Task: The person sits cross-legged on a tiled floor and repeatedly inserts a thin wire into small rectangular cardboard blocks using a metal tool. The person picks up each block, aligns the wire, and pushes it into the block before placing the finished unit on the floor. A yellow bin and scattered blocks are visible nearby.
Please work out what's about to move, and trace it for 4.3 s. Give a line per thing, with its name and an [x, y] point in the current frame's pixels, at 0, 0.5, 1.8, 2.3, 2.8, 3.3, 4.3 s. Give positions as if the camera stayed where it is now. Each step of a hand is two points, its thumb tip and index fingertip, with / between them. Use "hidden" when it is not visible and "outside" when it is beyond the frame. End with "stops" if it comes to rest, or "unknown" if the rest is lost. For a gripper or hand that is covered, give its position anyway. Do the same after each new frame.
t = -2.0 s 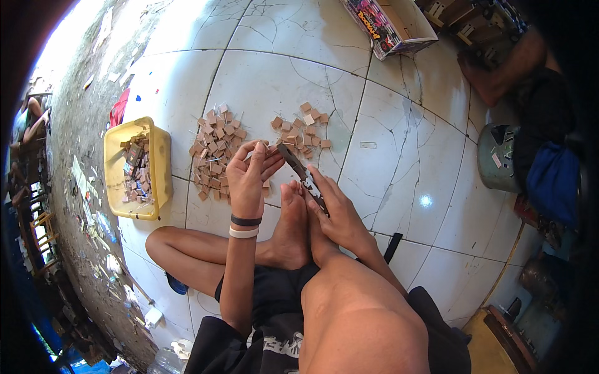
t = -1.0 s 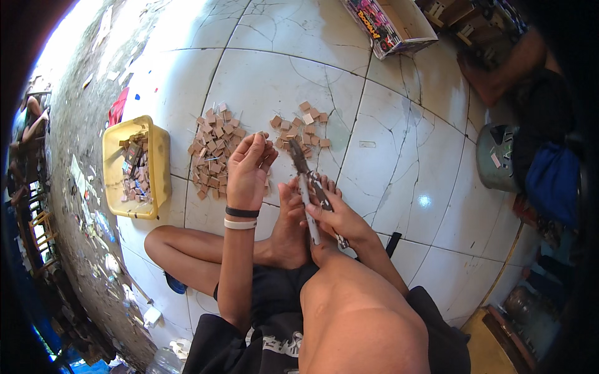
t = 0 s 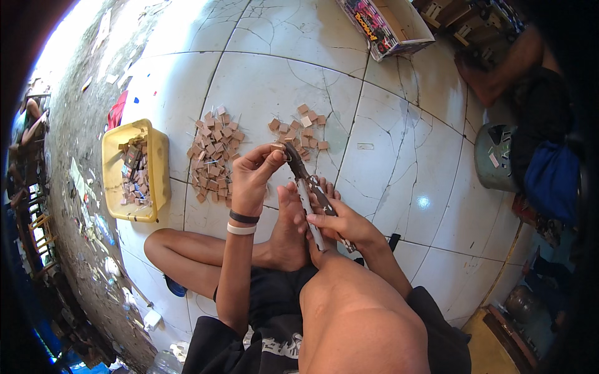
metal pliers with worn white handles: [307, 184] [317, 175] [417, 180] hidden [313, 230] [301, 233] [296, 239]
small cardboard block with wire: hidden hidden [245, 167] [254, 177] [249, 207] [253, 208] [249, 206]
left hand: [276, 153]/[281, 147] [283, 154]/[288, 148] [244, 170]/[243, 162] [258, 180]/[255, 170] [254, 208]/[251, 199] [257, 214]/[254, 205] [256, 208]/[246, 195]
right hand: [308, 217]/[299, 197] [319, 202]/[328, 184] [405, 191]/[402, 176] unknown

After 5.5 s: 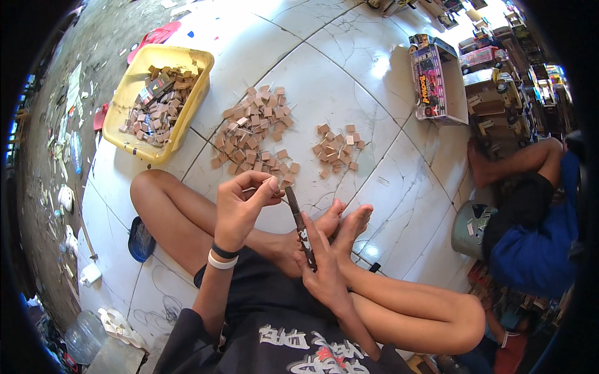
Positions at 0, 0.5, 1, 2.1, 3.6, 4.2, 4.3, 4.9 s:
metal pliers with worn white handles: [300, 227] [285, 228] [281, 220] [284, 228] [319, 235] [323, 229] [321, 226] [303, 225]
small cardboard block with wire: [272, 184] [256, 182] [257, 171] [259, 167] [302, 191] hidden hidden hidden
small cardboard block with wire: hidden hidden hidden hidden hidden [283, 149] [287, 148] [290, 184]
left hand: [274, 180]/[276, 181] [257, 175]/[259, 180] [263, 175]/[261, 171] [265, 173]/[273, 164] [300, 194]/[302, 187] [283, 155]/[285, 141] [291, 157]/[289, 143] [287, 184]/[283, 178]
right hand: [294, 253]/[302, 216] [280, 249]/[288, 213] [276, 242]/[286, 205] [281, 263]/[278, 216] [299, 251]/[298, 249] [306, 242]/[308, 231] [302, 242]/[307, 229] [290, 249]/[303, 221]

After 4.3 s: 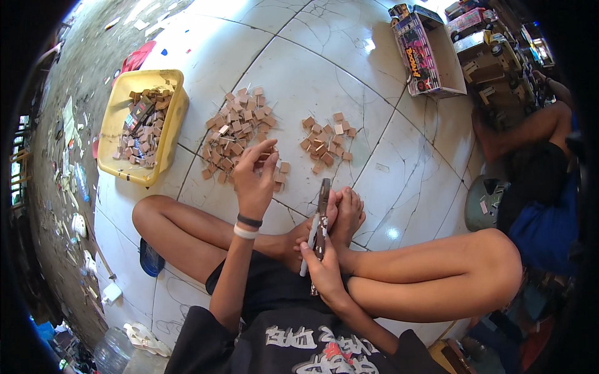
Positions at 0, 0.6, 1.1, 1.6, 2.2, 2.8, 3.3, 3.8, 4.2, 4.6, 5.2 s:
metal pliers with worn white handles: [319, 223] [298, 225] [299, 228] [296, 228] [295, 229] [293, 235] [289, 238] [286, 241] stops
small cardboard block with wire: [271, 150] [273, 188] [270, 193] [268, 199] [274, 199] [247, 187] [245, 193] [246, 194] [254, 199] [254, 193] [263, 200]
left hand: [278, 157]/[273, 144] [268, 189]/[266, 182] [265, 194]/[264, 188] [266, 202]/[258, 199] [279, 205]/[268, 184] [249, 190]/[251, 187] [249, 196]/[249, 193] [250, 198]/[248, 193] [266, 206]/[272, 187] [251, 197]/[257, 185] [264, 208]/[263, 197]
right hand: [301, 242]/[306, 227] [287, 252]/[298, 221] [288, 252]/[299, 223] [297, 250]/[307, 213] [286, 253]/[300, 216] [286, 261]/[295, 221] [283, 263]/[290, 222] [282, 264]/[291, 224] [280, 282]/[271, 260] [287, 280]/[272, 265] [284, 269]/[274, 251]

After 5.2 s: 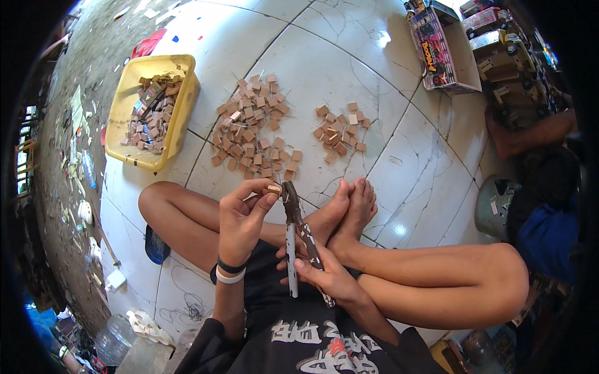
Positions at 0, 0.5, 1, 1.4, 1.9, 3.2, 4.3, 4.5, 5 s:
metal pliers with worn white handles: [298, 234] [298, 232] [320, 222] [329, 219] [314, 214] [307, 221] [300, 216] [308, 211] [298, 225]
small cardboard block with wire: [274, 188] [277, 188] [294, 171] hidden hidden hidden hidden hidden hidden
small cardboard block with wire: hidden hidden hidden hidden [286, 161] [285, 186] [281, 177] [272, 174] [252, 174]
left hand: [275, 196]/[274, 185] [277, 195]/[277, 184] [292, 177]/[293, 172] [297, 157]/[292, 143] [287, 164]/[281, 155] [284, 188]/[277, 177] [276, 181]/[281, 169] [272, 176]/[272, 160] [254, 178]/[259, 165]
right hand: [293, 259]/[283, 241] [291, 262]/[282, 250] [302, 240]/[301, 237] [310, 233]/[311, 223] [302, 239]/[317, 211] [292, 247]/[303, 216] [309, 243]/[317, 199] [302, 238]/[322, 197] [295, 251]/[306, 207]

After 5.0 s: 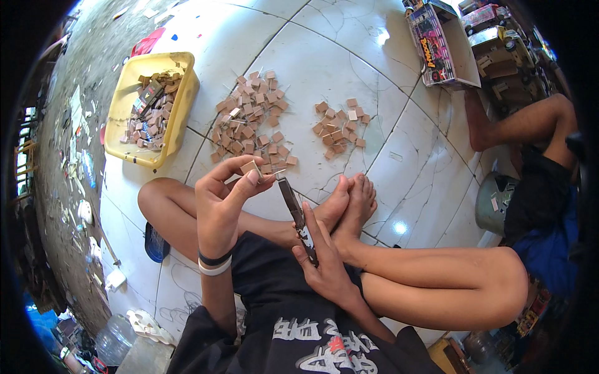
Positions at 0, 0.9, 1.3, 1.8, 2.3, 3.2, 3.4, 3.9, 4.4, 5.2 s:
small cardboard block with wire: [251, 169] [271, 196] [263, 197] [248, 176] [259, 182] [255, 188] [255, 188] [255, 198] [239, 183] [252, 196]
left hand: [254, 172]/[259, 160] [273, 196]/[273, 178] [265, 198]/[264, 182] [256, 181]/[255, 165] [262, 187]/[261, 169] [259, 189]/[256, 174] [259, 189]/[257, 175] [260, 195]/[257, 181] [250, 187]/[246, 173] [254, 196]/[252, 180]
right hand: [295, 247]/[306, 203] [291, 246]/[305, 202] [286, 249]/[296, 204] [290, 249]/[302, 204] [284, 250]/[296, 203] [282, 250]/[297, 202] [281, 250]/[294, 202] [278, 258]/[291, 207] [285, 248]/[298, 201] [286, 249]/[291, 204]

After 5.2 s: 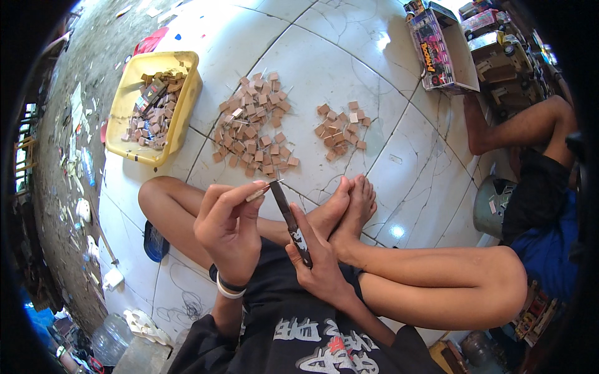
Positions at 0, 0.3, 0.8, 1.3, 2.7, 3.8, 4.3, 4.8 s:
metal pliers with worn white handles: [291, 224] [297, 223] [293, 228] [297, 223] [298, 230] [298, 229] [311, 231] [344, 222]
small cardboard block with wire: [256, 194] [241, 179] [243, 177] [253, 178] [267, 172] [280, 186] [296, 182] hidden
left hand: [257, 195]/[256, 179] [243, 180]/[249, 170] [246, 179]/[252, 173] [263, 181]/[266, 170] [261, 173]/[271, 173] [272, 186]/[280, 184] [293, 181]/[300, 176] [298, 162]/[297, 152]
right hand: [288, 248]/[294, 203] [291, 246]/[301, 205] [285, 252]/[293, 209] [288, 250]/[295, 209] [300, 261]/[281, 234] [296, 261]/[286, 229] [295, 250]/[296, 254] [326, 233]/[327, 219]

